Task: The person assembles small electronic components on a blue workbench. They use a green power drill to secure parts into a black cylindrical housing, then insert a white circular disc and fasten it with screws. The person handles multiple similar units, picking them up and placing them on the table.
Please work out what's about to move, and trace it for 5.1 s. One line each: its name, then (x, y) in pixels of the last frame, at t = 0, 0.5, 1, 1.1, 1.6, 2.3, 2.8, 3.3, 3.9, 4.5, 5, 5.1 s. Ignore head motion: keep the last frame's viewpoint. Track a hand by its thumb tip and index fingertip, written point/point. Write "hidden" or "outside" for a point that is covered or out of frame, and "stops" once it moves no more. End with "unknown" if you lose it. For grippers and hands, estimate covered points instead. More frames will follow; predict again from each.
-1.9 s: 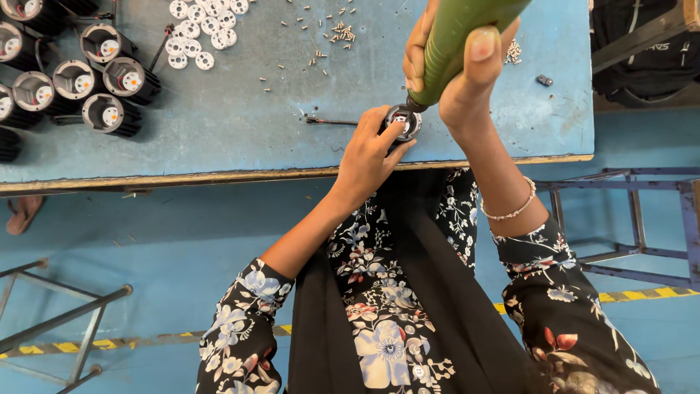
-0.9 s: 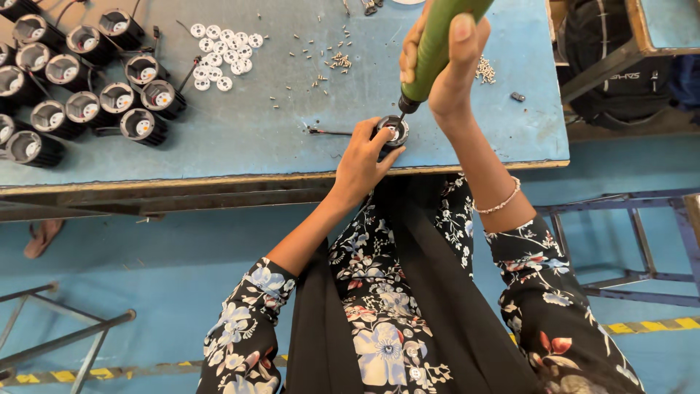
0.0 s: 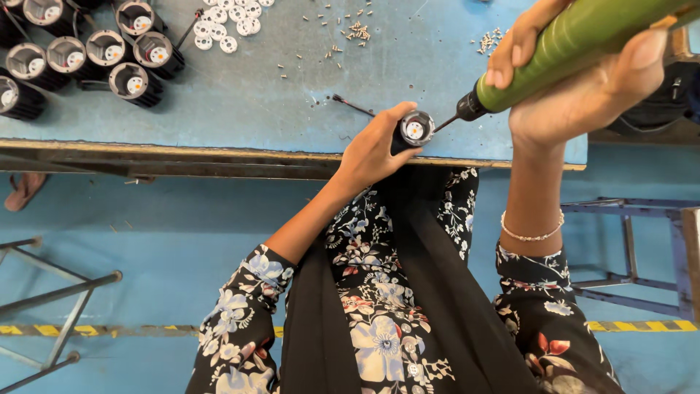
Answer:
left hand: (417, 151)/(409, 103) (420, 155)/(413, 106) (422, 153)/(415, 113) (422, 153)/(415, 114) (424, 154)/(416, 118) (424, 155)/(416, 119) (424, 156)/(415, 120) (425, 154)/(418, 122) (427, 156)/(421, 133) stops
right hand: (662, 60)/(539, 40) (582, 33)/(490, 53) (610, 46)/(505, 50) (609, 47)/(503, 41) (602, 49)/(507, 45) (609, 55)/(511, 41) (558, 42)/(511, 30) (602, 52)/(506, 36) (653, 51)/(506, 48) (548, 54)/(503, 43) (483, 38)/(532, 24) (478, 42)/(527, 29)

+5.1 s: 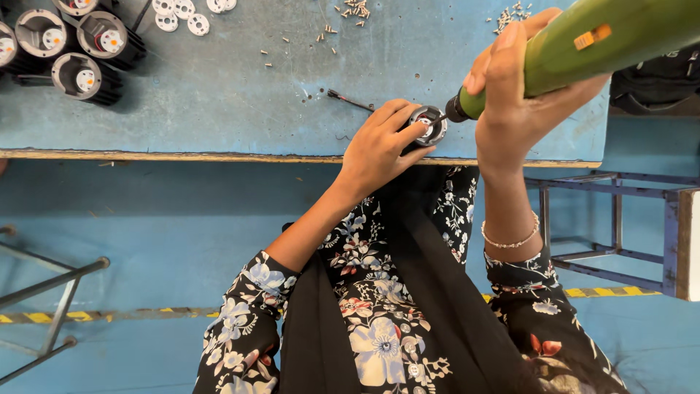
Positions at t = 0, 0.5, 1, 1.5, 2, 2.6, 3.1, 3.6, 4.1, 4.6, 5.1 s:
left hand: (430, 148)/(425, 126) (430, 148)/(424, 127) (430, 149)/(423, 128) (426, 145)/(420, 122) (428, 147)/(423, 125) (428, 140)/(420, 117) (427, 140)/(420, 106) (425, 139)/(418, 104) (428, 137)/(430, 109) stops
right hand: (509, 31)/(574, 21) (507, 25)/(558, 11) (513, 18)/(569, 8) (518, 20)/outside (503, 33)/(526, 43) outside outside outside/(632, 2) outside/(619, 12) outside/(619, 2) outside/(620, 10)

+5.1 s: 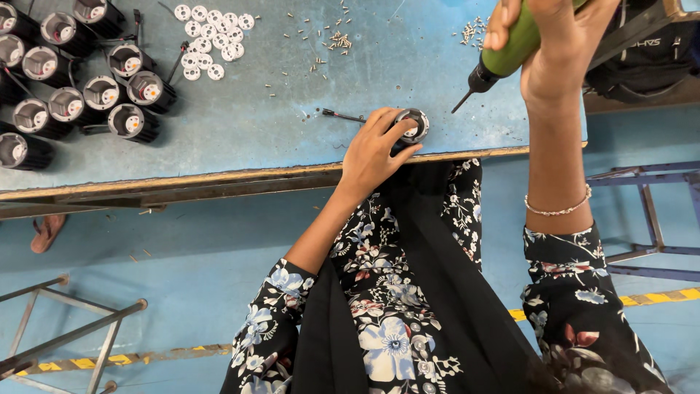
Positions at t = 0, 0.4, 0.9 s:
right hand: outside/(525, 16) outside/(522, 10) outside

